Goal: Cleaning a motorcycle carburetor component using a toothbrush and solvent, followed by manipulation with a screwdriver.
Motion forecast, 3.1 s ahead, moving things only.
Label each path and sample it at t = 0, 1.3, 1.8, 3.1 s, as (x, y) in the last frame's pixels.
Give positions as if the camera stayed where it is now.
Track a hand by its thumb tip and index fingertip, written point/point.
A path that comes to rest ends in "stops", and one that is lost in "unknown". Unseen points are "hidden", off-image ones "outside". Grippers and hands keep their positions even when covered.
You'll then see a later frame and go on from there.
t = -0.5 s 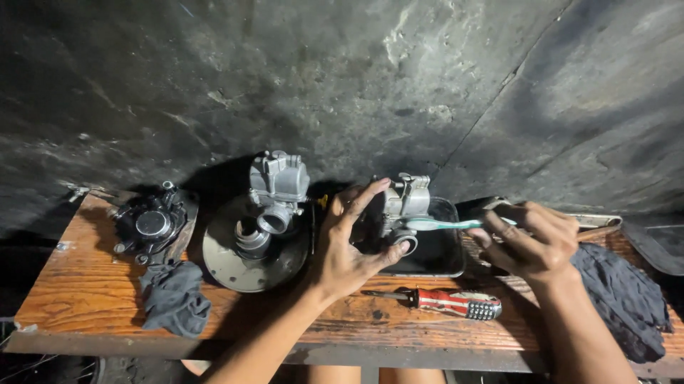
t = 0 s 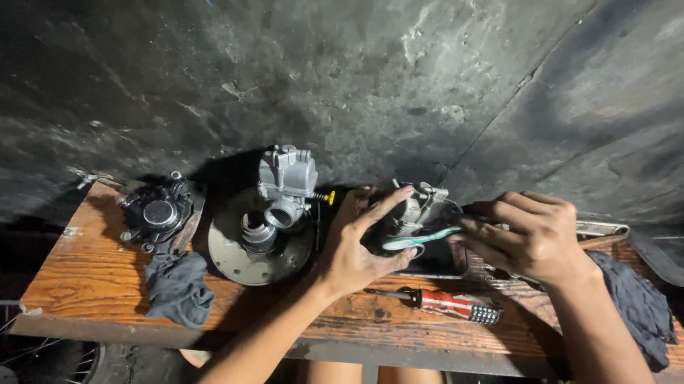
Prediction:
grimy metal carburetor: (415, 217) (404, 214) stops
teal and white toothbrush: (438, 235) (462, 243) (456, 236) (467, 222)
left hand: (415, 252)/(405, 192) (406, 257)/(393, 186) (407, 251)/(383, 186) (410, 254)/(389, 190)
right hand: (455, 234)/(467, 223) (481, 243)/(484, 224) (479, 241)/(482, 229) (479, 225)/(491, 212)

